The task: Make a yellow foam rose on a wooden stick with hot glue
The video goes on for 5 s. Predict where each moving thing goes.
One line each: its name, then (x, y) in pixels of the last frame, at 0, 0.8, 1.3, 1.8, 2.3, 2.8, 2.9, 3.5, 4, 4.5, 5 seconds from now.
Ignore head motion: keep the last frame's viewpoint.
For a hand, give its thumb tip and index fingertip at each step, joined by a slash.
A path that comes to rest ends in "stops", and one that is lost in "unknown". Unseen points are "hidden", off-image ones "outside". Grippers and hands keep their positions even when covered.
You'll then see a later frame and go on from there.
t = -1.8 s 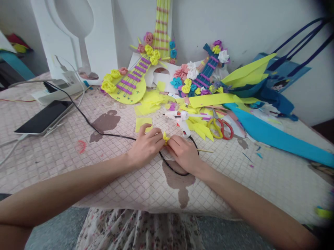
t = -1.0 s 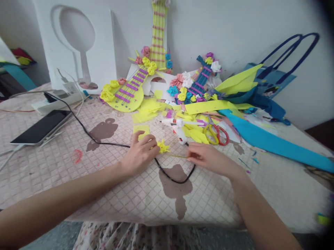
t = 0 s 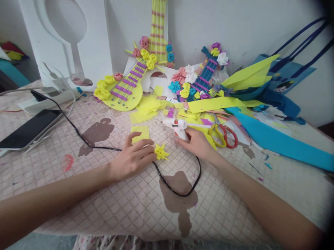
yellow foam flower: (161, 152) (159, 148) (158, 148) (158, 147) (158, 147) (158, 148) (159, 148) (161, 147) (162, 147) (162, 147) (158, 142)
white hot glue gun: (179, 126) (192, 154) (189, 154) (189, 154) (189, 155) (189, 156) (189, 156) (193, 154) (193, 153) (200, 148) (197, 136)
thin wooden stick: (215, 149) (199, 145) stops
left hand: (152, 154)/(154, 158) (151, 152)/(154, 156) (151, 152)/(154, 156) (152, 152)/(154, 156) (151, 151)/(155, 154) (151, 152)/(155, 155) (153, 153)/(156, 155) (157, 153)/(157, 149) (158, 154)/(158, 146) (158, 153)/(160, 142) (154, 149)/(156, 134)
right hand: (178, 139)/(181, 137) (192, 168)/(195, 173) (189, 169)/(185, 169) (189, 170)/(184, 166) (189, 168)/(186, 167) (190, 169)/(193, 170) (191, 168)/(193, 170) (194, 166)/(192, 166) (195, 166)/(192, 164) (198, 160)/(195, 156) (194, 147)/(193, 143)

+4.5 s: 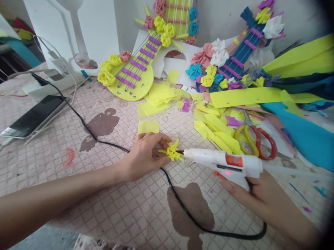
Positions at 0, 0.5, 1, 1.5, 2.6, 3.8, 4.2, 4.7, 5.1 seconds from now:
yellow foam flower: (173, 151) (169, 145) (162, 138) (163, 137) (163, 139) (164, 147) (165, 147) (169, 152) (169, 153)
white hot glue gun: (230, 164) (223, 143) (214, 155) (206, 156) (205, 158) (207, 131) (206, 135) stops
left hand: (168, 158)/(171, 144) (163, 152)/(167, 134) (160, 147)/(161, 130) (161, 147)/(161, 131) (164, 151)/(162, 135) (163, 158)/(163, 137) (163, 159)/(163, 139) (168, 166)/(168, 145) (167, 166)/(168, 146)
right hand: (222, 177)/(216, 168) (217, 158)/(215, 151) (207, 175)/(203, 164) (203, 175)/(198, 168) (201, 177)/(197, 168) (204, 150)/(208, 133) (215, 162)/(216, 165) (176, 171)/(168, 168) (176, 172)/(169, 168)

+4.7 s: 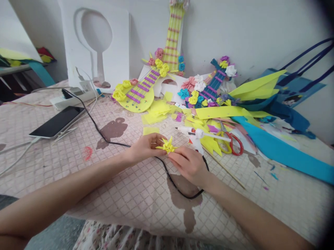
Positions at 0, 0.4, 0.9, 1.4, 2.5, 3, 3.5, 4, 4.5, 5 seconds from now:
thin wooden stick: (224, 169) (224, 169) (224, 169) hidden (230, 162) (209, 174) (202, 169) (197, 158) (188, 156) (179, 157)
left hand: (168, 154)/(167, 142) (168, 155)/(167, 142) (165, 154)/(166, 142) (163, 150)/(166, 146) (159, 139)/(159, 139) (165, 152)/(161, 143) (162, 154)/(169, 139) (166, 159)/(166, 138) (152, 149)/(169, 140) (164, 156)/(166, 153)
right hand: (174, 159)/(168, 157) (174, 159)/(168, 158) (183, 158)/(178, 159) (188, 162)/(186, 164) (221, 155)/(222, 157) (211, 175)/(209, 176) (202, 169)/(198, 170) (196, 160)/(194, 161) (190, 158)/(187, 158) (177, 158)/(175, 158)

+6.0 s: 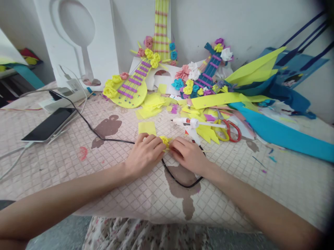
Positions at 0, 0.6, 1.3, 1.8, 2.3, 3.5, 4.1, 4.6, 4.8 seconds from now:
thin wooden stick: (180, 151) (182, 151) (201, 150) (199, 149) (197, 151) (192, 146) (194, 149) (195, 151) (195, 152)
right hand: (172, 151)/(171, 151) (172, 151)/(172, 151) (170, 153)/(170, 150) (165, 153)/(168, 151) (166, 153)/(166, 154) (167, 154)/(164, 156) (167, 153)/(166, 156) stops

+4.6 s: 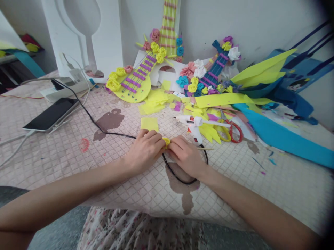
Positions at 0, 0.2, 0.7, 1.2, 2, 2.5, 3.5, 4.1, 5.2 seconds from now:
white hot glue gun: (193, 124) (193, 124) (193, 124) (193, 124) (193, 124) (193, 124) (195, 125) (198, 145) (193, 148)
thin wooden stick: (199, 149) (199, 149) (199, 149) (200, 152) (184, 149) (222, 154) hidden (229, 158) (229, 158)
left hand: (165, 148)/(161, 150) (165, 147)/(161, 149) (164, 147)/(160, 150) (163, 146)/(159, 150) (163, 147)/(159, 150) (162, 146)/(159, 149) (162, 144)/(161, 148) (160, 140)/(163, 143) (161, 140)/(163, 143)
right hand: (170, 149)/(169, 153) (170, 149)/(168, 152) (169, 149)/(169, 152) (168, 150)/(169, 151) (175, 150)/(175, 152) (225, 159)/(221, 158) (191, 135)/(194, 135) (194, 155)/(198, 159) (191, 158)/(195, 162)

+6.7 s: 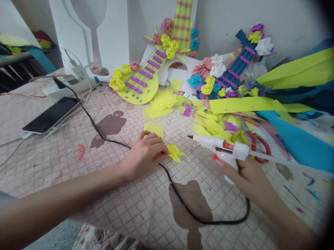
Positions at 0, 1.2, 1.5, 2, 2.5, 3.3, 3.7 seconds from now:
yellow foam flower: (174, 152) (175, 154) (174, 153) (172, 155) (172, 154) (167, 147) (161, 141)
white hot glue gun: (225, 151) (214, 141) stops
left hand: (169, 155)/(167, 156) (169, 158)/(167, 159) (169, 158)/(166, 158) (167, 160)/(174, 144) (168, 160)/(175, 143) (163, 153)/(168, 132) (159, 146)/(161, 124)
right hand: (218, 162)/(215, 160) (175, 163)/(174, 145) (178, 161)/(173, 145) (178, 162)/(174, 146) (178, 162)/(173, 146) (177, 176)/(171, 174) (181, 166)/(175, 162)

